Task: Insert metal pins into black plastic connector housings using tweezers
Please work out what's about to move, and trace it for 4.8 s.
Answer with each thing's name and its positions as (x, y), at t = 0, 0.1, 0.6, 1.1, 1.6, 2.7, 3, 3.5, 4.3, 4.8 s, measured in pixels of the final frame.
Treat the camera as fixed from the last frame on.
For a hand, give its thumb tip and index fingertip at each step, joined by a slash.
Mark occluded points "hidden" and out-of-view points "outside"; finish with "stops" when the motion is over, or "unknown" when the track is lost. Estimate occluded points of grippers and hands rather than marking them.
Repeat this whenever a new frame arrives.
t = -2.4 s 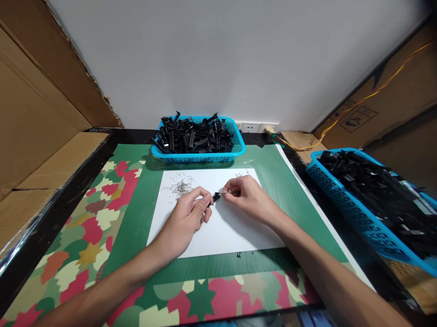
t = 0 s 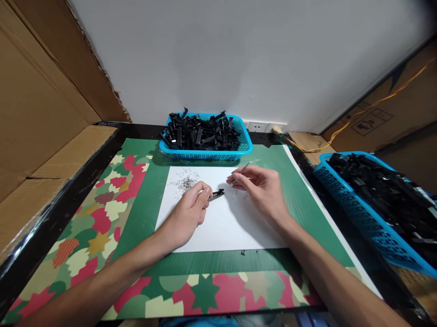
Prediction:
black plastic connector housing: (215, 194) (215, 194) (216, 194) (216, 193) (227, 181) hidden hidden hidden hidden hidden
black plastic connector housing: hidden hidden hidden hidden hidden hidden hidden (209, 135) (221, 180) (229, 204)
thin metal tweezers: (239, 174) (235, 177) (234, 178) (233, 180) hidden hidden hidden hidden hidden hidden
left hand: (213, 187)/(210, 200) (213, 186)/(210, 200) (212, 187)/(210, 201) (212, 184)/(209, 198) (209, 179)/(214, 175) (186, 149)/(187, 147) (204, 137)/(196, 141) (209, 137)/(205, 137) (219, 181)/(220, 179) (228, 182)/(237, 193)
right hand: (234, 174)/(231, 178) (231, 175)/(229, 180) (226, 178)/(228, 184) (229, 179)/(228, 183) (243, 185)/(239, 185) (252, 165)/(246, 166) (249, 181)/(240, 180) (245, 184)/(242, 184) (241, 186)/(243, 188) (240, 188)/(240, 190)

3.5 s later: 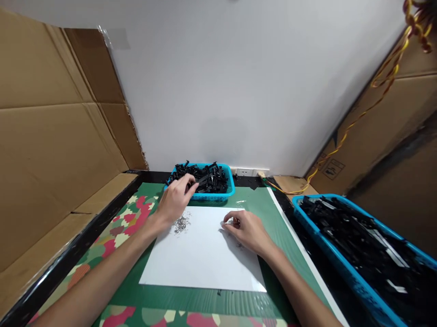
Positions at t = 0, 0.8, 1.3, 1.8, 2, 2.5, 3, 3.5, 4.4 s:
black plastic connector housing: (198, 183) (205, 218) (205, 237) (208, 240) (209, 241) (211, 242) (211, 241) (206, 224) (207, 228)
left hand: (197, 185)/(196, 184) (202, 218)/(204, 217) (205, 219)/(214, 229) (207, 222)/(212, 226) (207, 224)/(213, 227) (209, 226)/(214, 228) (208, 226)/(214, 226) (206, 221)/(205, 220) (207, 233)/(209, 231)
right hand: (227, 223)/(226, 224) (218, 223)/(222, 225) (212, 223)/(217, 226) (210, 225)/(213, 226) (209, 227)/(212, 228) (211, 226)/(211, 228) (213, 222)/(207, 219) (216, 230)/(216, 232) (227, 223)/(216, 220)

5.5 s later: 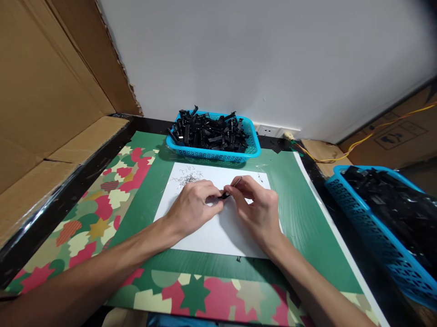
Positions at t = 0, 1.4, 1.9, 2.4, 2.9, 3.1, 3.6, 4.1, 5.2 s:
black plastic connector housing: (221, 195) (220, 180) (221, 183) (224, 185) (224, 185) (211, 169) (182, 151) stops
thin metal tweezers: (235, 185) (251, 191) (245, 195) (250, 193) (247, 193) (257, 187) (205, 180) stops
left hand: (223, 199)/(224, 203) (223, 186)/(220, 183) (224, 188)/(223, 186) (227, 191)/(232, 188) (227, 191)/(231, 187) (215, 173)/(218, 170) (187, 152)/(191, 147) (190, 155)/(196, 150) (190, 155)/(196, 150)
right hand: (231, 187)/(232, 192) (247, 193)/(244, 194) (246, 198)/(241, 201) (245, 193)/(243, 199) (245, 198)/(244, 200) (251, 188)/(250, 193) (202, 184)/(202, 185) (203, 185)/(205, 186) (202, 186)/(199, 186)

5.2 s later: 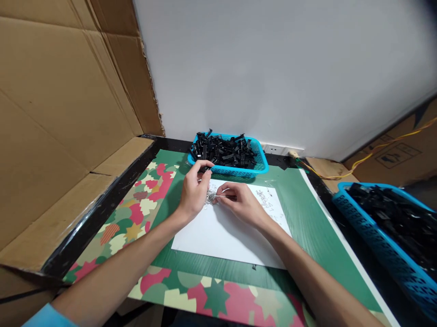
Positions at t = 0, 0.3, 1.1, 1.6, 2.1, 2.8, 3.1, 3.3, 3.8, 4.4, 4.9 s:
black plastic connector housing: (203, 170) (204, 170) (205, 170) (205, 170) (205, 170) (199, 167) (199, 168) (200, 168) (200, 167) (226, 179) (232, 183)
thin metal tweezers: (221, 193) (225, 192) (222, 189) (218, 191) (216, 192) (220, 180) (218, 182) (219, 182) (219, 179) hidden hidden
left hand: (210, 171)/(214, 167) (211, 171)/(215, 167) (212, 171)/(215, 167) (211, 171)/(215, 168) (211, 171)/(214, 168) (207, 167)/(210, 164) (206, 167)/(211, 164) (206, 167)/(211, 164) (206, 167)/(211, 164) (234, 184)/(236, 188) (240, 188)/(238, 193)
right hand: (219, 197)/(217, 197) (224, 195)/(221, 197) (216, 189)/(219, 196) (220, 192)/(220, 198) (216, 194)/(216, 200) (216, 184)/(217, 185) (217, 185)/(216, 188) (216, 184)/(217, 188) (214, 184)/(217, 187) (238, 179)/(237, 183) (238, 193)/(232, 186)

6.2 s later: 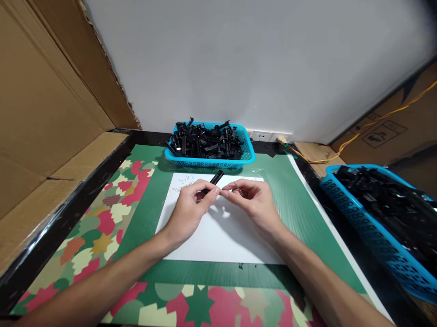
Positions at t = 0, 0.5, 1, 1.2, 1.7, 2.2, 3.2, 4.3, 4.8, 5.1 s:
black plastic connector housing: (213, 182) (223, 192) (229, 205) (230, 206) (230, 206) (229, 207) (230, 207) (229, 206) (231, 197) (323, 175)
thin metal tweezers: hidden (246, 181) (239, 190) (239, 191) (238, 191) (237, 194) (240, 181) (238, 185) hidden hidden
left hand: (221, 188)/(221, 195) (226, 197)/(231, 193) (237, 218)/(232, 216) (239, 218)/(232, 218) (237, 218)/(232, 217) (232, 217)/(228, 217) (235, 220)/(230, 220) (233, 218)/(227, 219) (222, 191)/(224, 189) (211, 183)/(213, 178)
right hand: (222, 191)/(224, 192) (237, 181)/(237, 184) (235, 196)/(235, 199) (235, 197)/(234, 198) (235, 197)/(233, 200) (233, 197)/(237, 205) (238, 177)/(236, 189) (235, 184)/(231, 195) (231, 200)/(231, 195) (317, 178)/(315, 179)

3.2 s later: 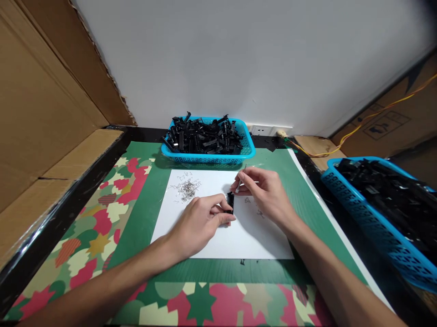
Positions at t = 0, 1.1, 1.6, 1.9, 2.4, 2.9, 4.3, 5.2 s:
black plastic connector housing: (230, 203) (230, 202) (231, 193) (326, 168) outside hidden hidden hidden
left hand: (235, 217)/(230, 216) (234, 214)/(228, 216) (222, 187)/(224, 185) (210, 179)/(213, 174) (176, 151)/(176, 149) (183, 140)/(178, 147) (218, 182)/(214, 192) (226, 191)/(224, 191)
right hand: (238, 172)/(236, 184) (235, 179)/(231, 191) (231, 196)/(231, 191) (320, 171)/(318, 173) (426, 174)/(432, 171) (269, 182)/(263, 184) (235, 185)/(240, 191) (239, 192)/(238, 191)

